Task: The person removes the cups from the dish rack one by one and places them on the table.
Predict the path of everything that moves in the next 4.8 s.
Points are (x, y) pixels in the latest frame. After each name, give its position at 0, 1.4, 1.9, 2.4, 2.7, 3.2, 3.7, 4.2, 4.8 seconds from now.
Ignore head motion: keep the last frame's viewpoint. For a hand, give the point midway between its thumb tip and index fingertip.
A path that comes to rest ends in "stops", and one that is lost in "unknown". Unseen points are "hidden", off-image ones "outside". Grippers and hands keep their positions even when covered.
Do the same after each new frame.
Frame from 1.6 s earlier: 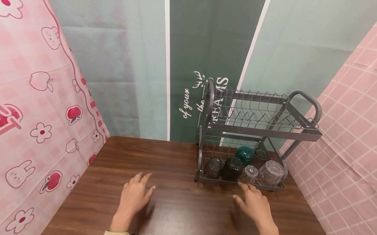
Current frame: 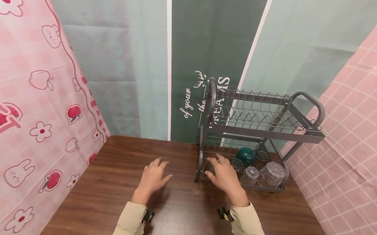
small smoky gray glass cup: (212, 168) (213, 165) (212, 164) (208, 168) (204, 171) (198, 172) (196, 172) (193, 171) (184, 165)
left hand: (172, 170) (175, 160) (182, 165) (189, 169) (192, 170) (195, 170) (195, 170) (193, 169) (186, 164)
right hand: (211, 167) (215, 161) (217, 162) (217, 166) (215, 168) (212, 169) (211, 170) (209, 169) (213, 173)

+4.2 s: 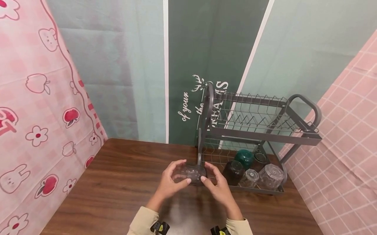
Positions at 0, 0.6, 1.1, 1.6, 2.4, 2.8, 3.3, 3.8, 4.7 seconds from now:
small smoky gray glass cup: (191, 174) (182, 168) (179, 165) (180, 162) (182, 161) (184, 160) stops
tall dark brown glass cup: (233, 172) (233, 172) (233, 172) (233, 172) (229, 173) (229, 173) (228, 173) (228, 171) (226, 166)
left hand: (191, 172) (185, 167) (184, 164) (185, 159) (189, 158) (191, 158) (191, 156) (194, 157) (186, 160)
right hand: (207, 172) (211, 176) (219, 172) (226, 166) (230, 165) (231, 168) (232, 168) (232, 168) (231, 163)

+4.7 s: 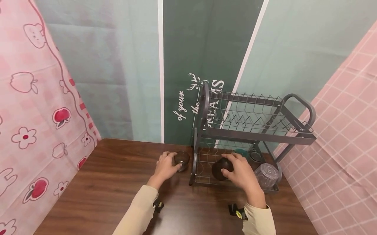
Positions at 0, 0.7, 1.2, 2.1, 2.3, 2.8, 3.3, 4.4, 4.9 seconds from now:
tall dark brown glass cup: (223, 169) (220, 172) (215, 173) (198, 177) (197, 178) (194, 179) (185, 176) (171, 172) (168, 168)
left hand: (182, 160) (181, 164) (182, 166) (191, 174) (192, 175) (191, 176) (183, 172) (173, 168) (171, 165)
right hand: (227, 164) (230, 165) (228, 171) (213, 174) (211, 174) (209, 174) (208, 180) (222, 174) (227, 171)

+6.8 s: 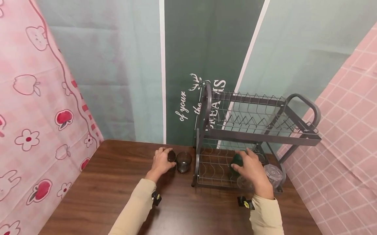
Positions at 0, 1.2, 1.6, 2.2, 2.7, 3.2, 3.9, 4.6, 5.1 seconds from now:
teal glass cup: (239, 161) (238, 163) (238, 163) (232, 166) (229, 170) (224, 175) (212, 178) (200, 181) (196, 181)
left hand: (177, 157) (177, 157) (178, 157) (178, 162) (181, 169) (187, 175) (190, 178) stops
right hand: (240, 159) (243, 156) (244, 155) (239, 160) (235, 167) (232, 172) (223, 174) (214, 178) (213, 178)

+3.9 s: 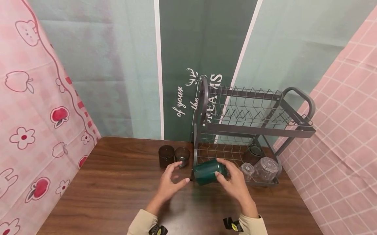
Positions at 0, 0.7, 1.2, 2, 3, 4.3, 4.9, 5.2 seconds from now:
teal glass cup: (210, 172) (198, 176) (194, 175) (183, 179) (162, 176) (148, 161) (150, 158) (151, 158)
left hand: (189, 173) (190, 175) (189, 175) (181, 177) (165, 172) (152, 156) (155, 152) (156, 151)
right hand: (221, 168) (212, 172) (211, 172) (214, 179) (232, 175) (244, 171) (247, 171) (248, 170)

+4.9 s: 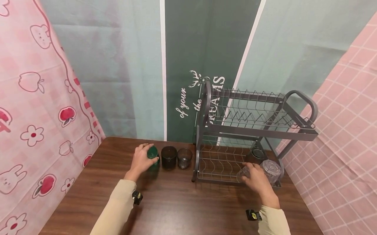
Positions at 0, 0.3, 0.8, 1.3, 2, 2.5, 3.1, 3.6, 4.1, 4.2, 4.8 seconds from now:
small clear glass cup: (244, 174) (244, 174) (243, 174) (242, 172) (234, 172) (227, 173) (216, 174) (207, 174) (199, 174) (197, 175) (192, 175)
left hand: (158, 152) (159, 152) (161, 152) (161, 152) (162, 159) (164, 164) (175, 168) (181, 170) (188, 174) stops
right hand: (249, 173) (250, 172) (249, 171) (248, 168) (239, 169) (232, 171) (220, 173) (213, 175) (208, 175) (207, 176) (202, 175)

